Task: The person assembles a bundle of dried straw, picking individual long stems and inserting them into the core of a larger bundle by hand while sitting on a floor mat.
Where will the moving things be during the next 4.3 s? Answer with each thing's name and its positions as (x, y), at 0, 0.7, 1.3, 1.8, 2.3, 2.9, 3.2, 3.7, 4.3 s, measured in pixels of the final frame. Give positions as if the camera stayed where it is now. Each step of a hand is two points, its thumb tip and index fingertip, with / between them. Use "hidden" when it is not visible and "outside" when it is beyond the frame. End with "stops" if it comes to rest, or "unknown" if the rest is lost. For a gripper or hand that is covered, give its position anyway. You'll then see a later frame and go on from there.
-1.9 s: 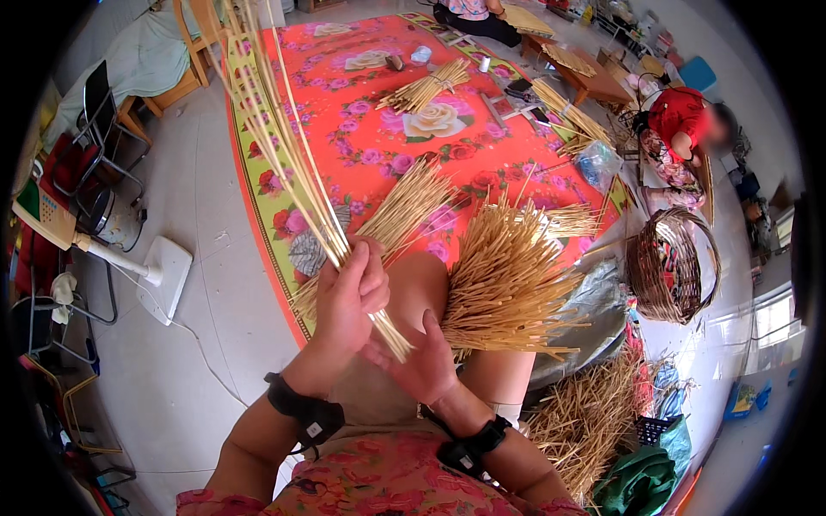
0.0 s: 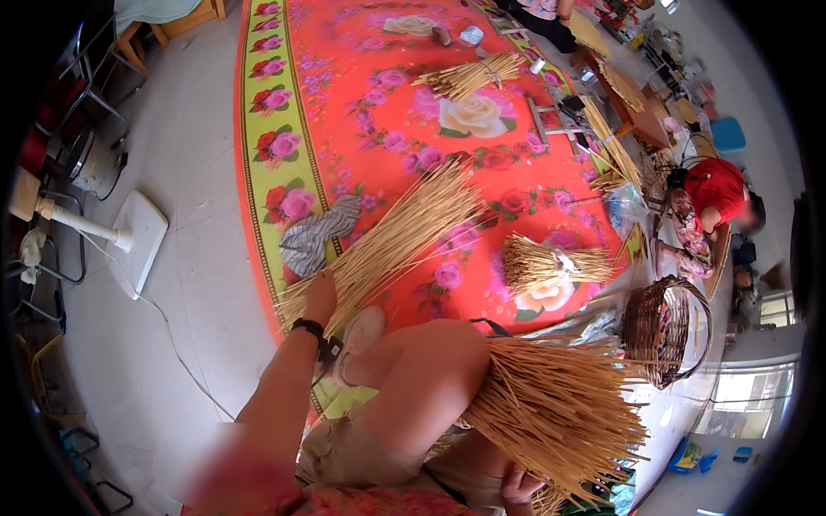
large tied straw bundle: (549, 400) (557, 410) (546, 411) (527, 392) (542, 379) (572, 368) (550, 373) stops
left hand: (329, 285)/(328, 277) (316, 288)/(307, 279) (324, 289)/(313, 280) (437, 370)/(450, 310) (531, 402)/(560, 338) (563, 402)/(576, 367) (523, 427)/(543, 354) (499, 422)/(524, 342) (530, 423)/(551, 375)
right hand: (521, 463)/(533, 450) (522, 464)/(530, 451) (515, 466)/(521, 453) (505, 453)/(521, 439) (502, 420)/(542, 386) (556, 409)/(573, 378) (555, 410)/(611, 365) (519, 409)/(576, 375) (531, 405)/(565, 375)

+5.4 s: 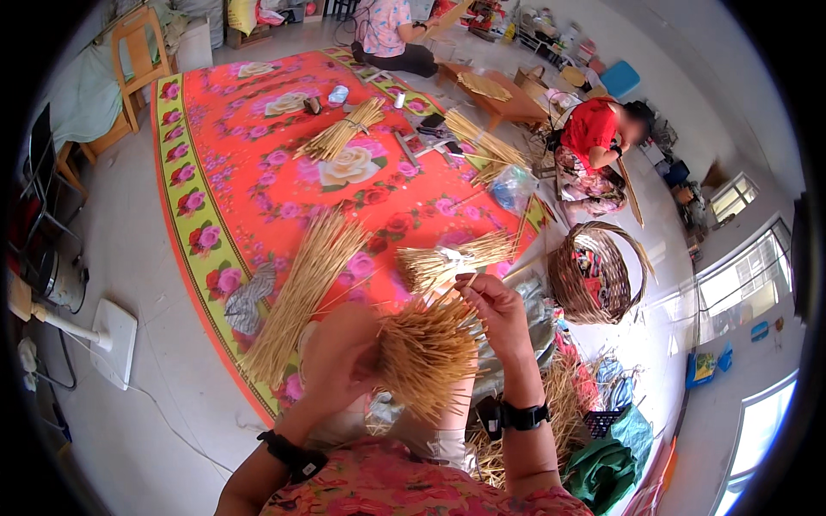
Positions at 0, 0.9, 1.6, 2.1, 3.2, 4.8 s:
small bunch of long straw stems: hidden hidden (468, 312) (524, 318) (568, 197) (382, 188)
left hand: (377, 380)/(373, 343) (365, 374)/(369, 346) (364, 370)/(367, 342) (364, 351)/(363, 328) (443, 281)/(445, 196) (323, 351)/(339, 355)
right hand: (466, 292)/(461, 285) (631, 328)/(629, 315) (481, 322)/(487, 312) (555, 314)/(566, 304) (493, 276)/(488, 248) (502, 328)/(503, 319)

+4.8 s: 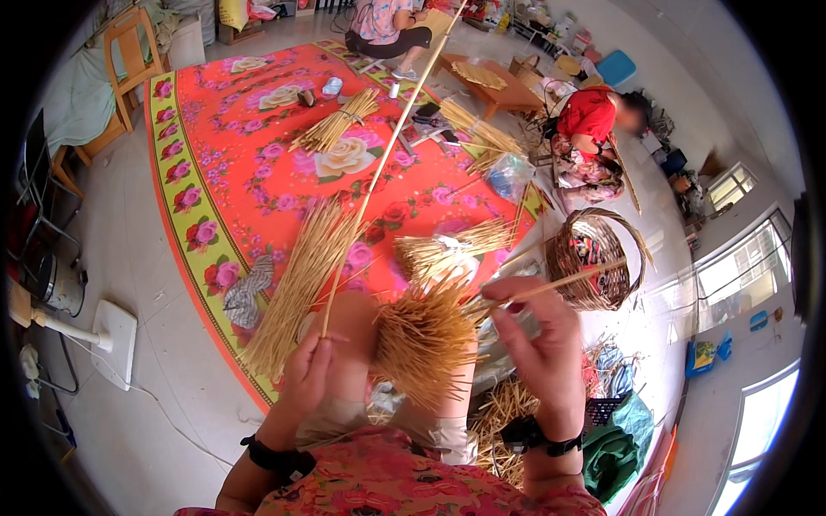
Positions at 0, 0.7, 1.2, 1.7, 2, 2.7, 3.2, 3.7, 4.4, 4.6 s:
small bunch of long straw stems: (379, 174) (394, 163) (317, 150) (508, 196) (365, 153) (364, 162) stops
single long straw stem: (536, 292) (633, 381) (698, 419) (558, 281) hidden hidden hidden hidden hidden hidden
single long straw stem: hidden hidden hidden hidden hidden hidden (475, 295) (524, 283) (554, 281) (627, 333)
left hand: (323, 340)/(339, 343) (338, 318)/(360, 320) (305, 303)/(326, 298) (326, 336)/(340, 329) (304, 333)/(319, 334) (313, 331)/(331, 338) stops
right hand: (503, 310)/(504, 301) (750, 434)/(767, 395) unknown

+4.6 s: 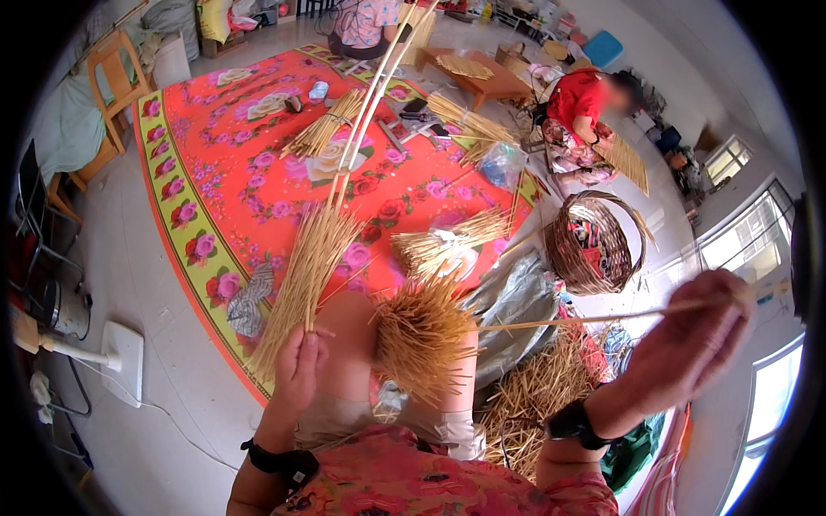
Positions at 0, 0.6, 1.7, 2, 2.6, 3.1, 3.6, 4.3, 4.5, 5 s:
small bunch of long straw stems: (348, 161) (276, 159) (304, 183) (289, 171) (304, 159) (293, 148) (299, 146) (299, 149) (301, 151) (302, 156)
single long straw stem: hidden hidden hidden hidden (460, 308) (543, 295) (550, 297) (519, 314) (509, 318) (488, 319)
left hand: (310, 334)/(328, 338) (276, 319)/(295, 325) (285, 335)/(300, 338) (282, 330)/(297, 333) (287, 336)/(301, 340) stops

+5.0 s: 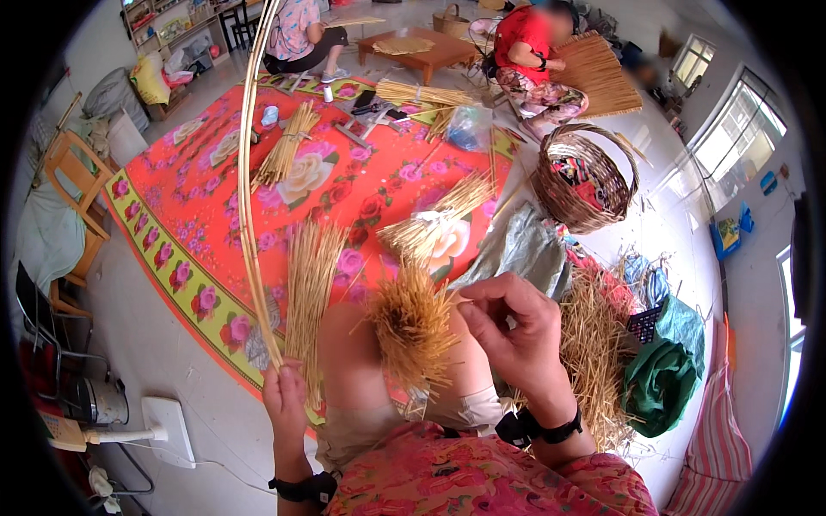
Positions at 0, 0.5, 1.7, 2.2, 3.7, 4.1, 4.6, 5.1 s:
small bunch of long straw stems: (245, 193) (251, 193) (267, 194) (263, 198) (579, 193) (667, 272) (179, 253) (211, 256)
single long straw stem: (457, 301) hidden (439, 315) hidden (643, 306) (714, 262) (212, 235) (207, 214)
left hand: (284, 368)/(296, 367) (286, 368)/(300, 366) (291, 367)/(303, 365) (289, 368)/(302, 365) (433, 331)/(440, 320) (521, 337)/(528, 321) (152, 238)/(174, 217) (203, 244)/(220, 219)
right hand: (463, 309)/(468, 297) (469, 304)/(474, 271) (448, 322)/(455, 321) (466, 308)/(468, 293) unknown

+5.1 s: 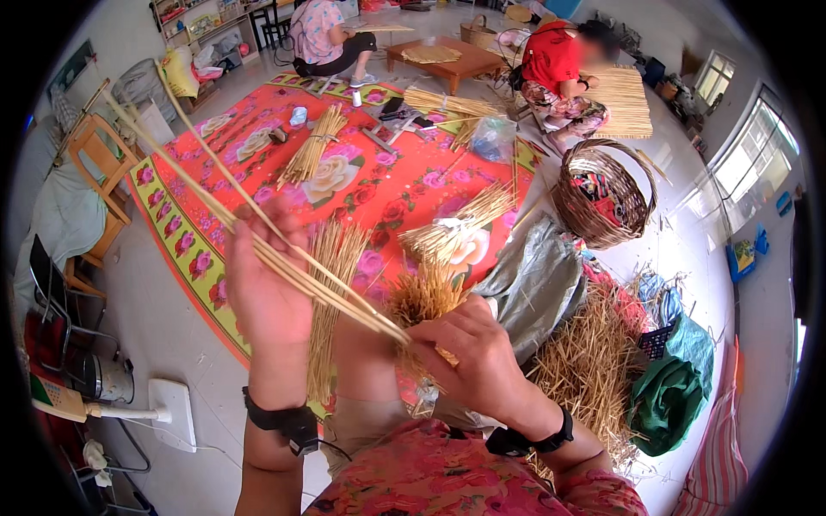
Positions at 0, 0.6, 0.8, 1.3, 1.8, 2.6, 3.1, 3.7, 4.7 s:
small bunch of long straw stems: (245, 235) (220, 250) (228, 243) (234, 200) (301, 200) (338, 194) (338, 201) (339, 208) (348, 208)
single long straw stem: hidden hidden hidden hidden (465, 286) (484, 265) (495, 268) (581, 256) (583, 291)
left hand: (238, 224)/(255, 203) (226, 251)/(238, 234) (257, 264)/(274, 243) (263, 278)/(280, 277) (315, 374)/(326, 377) (351, 364)/(361, 367) (348, 363)/(360, 364) stops
right hand: (425, 344)/(420, 332) (389, 305)/(352, 303) (404, 274)/(352, 279) (497, 292)/(484, 267) (467, 289)/(466, 277) (507, 258)/(507, 250) (473, 305)/(474, 299) (548, 277)/(549, 267) (627, 272)/(609, 254)

